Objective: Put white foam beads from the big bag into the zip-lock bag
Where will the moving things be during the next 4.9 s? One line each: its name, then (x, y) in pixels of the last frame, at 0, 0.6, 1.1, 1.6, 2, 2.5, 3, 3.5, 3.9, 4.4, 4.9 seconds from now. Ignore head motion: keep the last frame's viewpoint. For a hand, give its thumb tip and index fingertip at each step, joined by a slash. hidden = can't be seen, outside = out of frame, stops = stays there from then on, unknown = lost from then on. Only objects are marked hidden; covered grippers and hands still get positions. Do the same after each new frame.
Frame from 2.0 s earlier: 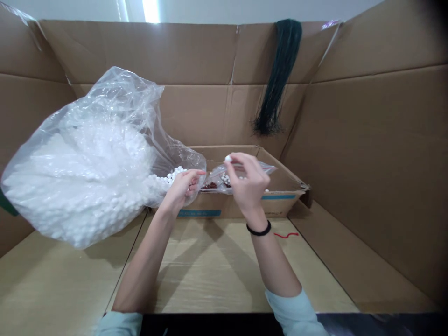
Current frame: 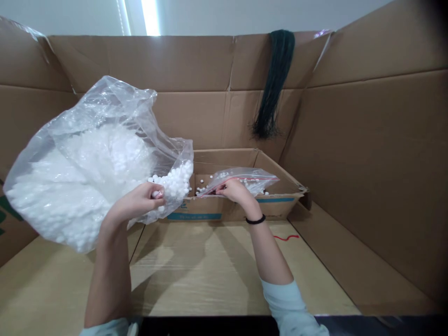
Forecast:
white foam bead: hidden (172, 172) (212, 188) (208, 187) stops
left hand: (167, 203)/(157, 199) (173, 173)/(179, 171) (216, 190)/(216, 187) (216, 184)/(207, 187) (215, 187)/(206, 187) stops
right hand: (221, 192)/(217, 196) (218, 186)/(212, 186) (221, 184)/(215, 187) (216, 179)/(216, 177) (212, 180)/(210, 180) (210, 180)/(209, 183) stops

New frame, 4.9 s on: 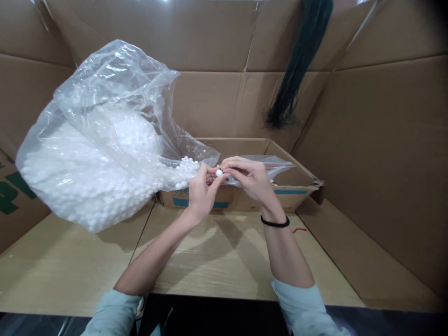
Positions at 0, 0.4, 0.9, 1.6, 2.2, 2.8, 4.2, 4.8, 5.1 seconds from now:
white foam bead: (219, 173) (217, 168) (216, 160) hidden hidden hidden hidden hidden hidden
white foam bead: hidden hidden hidden hidden (224, 170) (222, 169) (219, 168) (225, 165) (226, 159)
left hand: (226, 175)/(217, 175) (226, 170)/(217, 165) (228, 198)/(231, 202) (228, 192)/(230, 188) (228, 172)/(226, 166) (222, 169)/(223, 166) (219, 168)/(221, 166) (226, 165)/(228, 162) (235, 179)/(230, 170)
right hand: (224, 169)/(222, 174) (226, 164)/(220, 169) (225, 161)/(217, 164) (227, 163)/(222, 162) (232, 165)/(228, 159) (228, 165)/(223, 161) (228, 167)/(218, 165) (232, 161)/(223, 159) (232, 156)/(225, 154)

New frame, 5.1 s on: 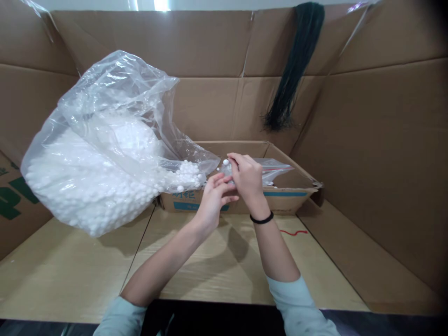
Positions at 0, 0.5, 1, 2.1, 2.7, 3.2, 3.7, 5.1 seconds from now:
left hand: (234, 183)/(229, 173) (206, 136)/(210, 137) (196, 187)/(203, 181) (227, 167)/(226, 158) (229, 168)/(231, 159) (229, 170)/(229, 160) (232, 170)/(232, 161) (196, 178)/(189, 180)
right hand: (231, 159)/(224, 157) (233, 159)/(226, 161) (253, 171)/(241, 172) (231, 166)/(230, 165) (230, 168)/(231, 164) (229, 169)/(229, 166) (230, 169)/(232, 167) (250, 168)/(246, 172)

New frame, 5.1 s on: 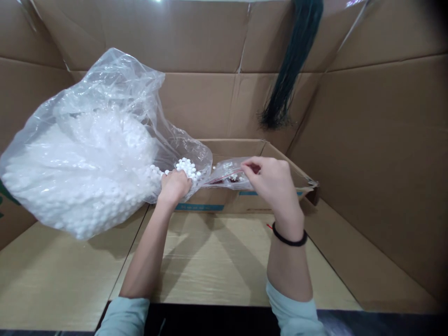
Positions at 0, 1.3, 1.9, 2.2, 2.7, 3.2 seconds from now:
zip-lock bag with red seal: (241, 174) (247, 171) (250, 169) stops
white foam bead: hidden (189, 159) (207, 164) (210, 165) (210, 163) (207, 160)
white foam bead: hidden (191, 165) (206, 171) (209, 173) (212, 171) (207, 168)
left hand: (191, 177)/(184, 178) (193, 159)/(189, 158) (208, 166)/(210, 161) (211, 167)/(212, 162) (214, 165)/(213, 161) (208, 162)/(208, 158)
right hand: (245, 167)/(241, 171) (224, 173)/(216, 173) (227, 163)/(224, 165) (218, 160)/(214, 160) (219, 161)/(212, 162) (219, 164)/(208, 157)

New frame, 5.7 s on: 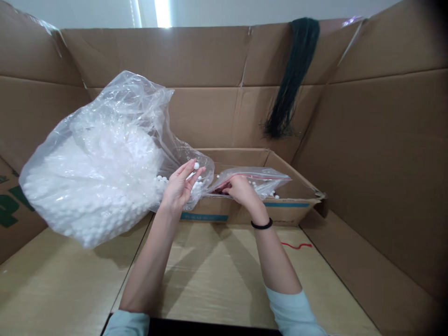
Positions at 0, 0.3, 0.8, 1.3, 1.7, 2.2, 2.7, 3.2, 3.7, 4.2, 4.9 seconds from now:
white foam bead: (197, 166) (202, 168) (213, 173) (215, 173) (215, 173) (213, 172) (212, 172) (211, 172) (214, 170) (225, 172) hidden
left hand: (195, 162)/(194, 163) (200, 167)/(199, 163) (212, 173)/(211, 167) (216, 174)/(215, 169) (215, 173)/(215, 168) (215, 173)/(213, 167) (215, 173)/(213, 167) (215, 172)/(212, 167) (216, 171)/(215, 165) (218, 170)/(215, 162) (215, 169)/(213, 173)

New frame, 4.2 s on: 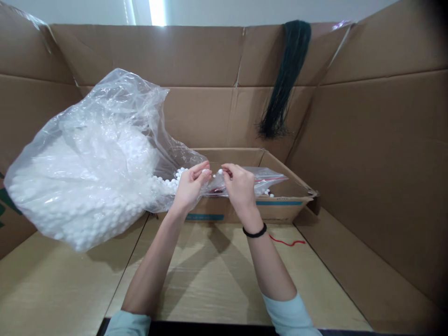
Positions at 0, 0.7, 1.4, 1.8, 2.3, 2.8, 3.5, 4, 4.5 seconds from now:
white foam bead: hidden (208, 186) (206, 178) (204, 179) (203, 177) (204, 177) (200, 175) (200, 175) (220, 166)
left hand: (214, 170)/(211, 162) (210, 169)/(208, 172) (215, 183)/(213, 173) (210, 180)/(210, 174) (209, 178)/(209, 171) (211, 181)/(210, 172) (206, 178)/(204, 170) (205, 178)/(200, 167) (201, 171)/(196, 165)
right hand: (226, 170)/(219, 167) (225, 169)/(219, 168) (210, 173)/(207, 177) (208, 173)/(205, 180) (205, 174)/(204, 176) (213, 167)/(216, 168) (219, 166)/(211, 166) (217, 169)/(209, 162) (221, 170)/(213, 162)

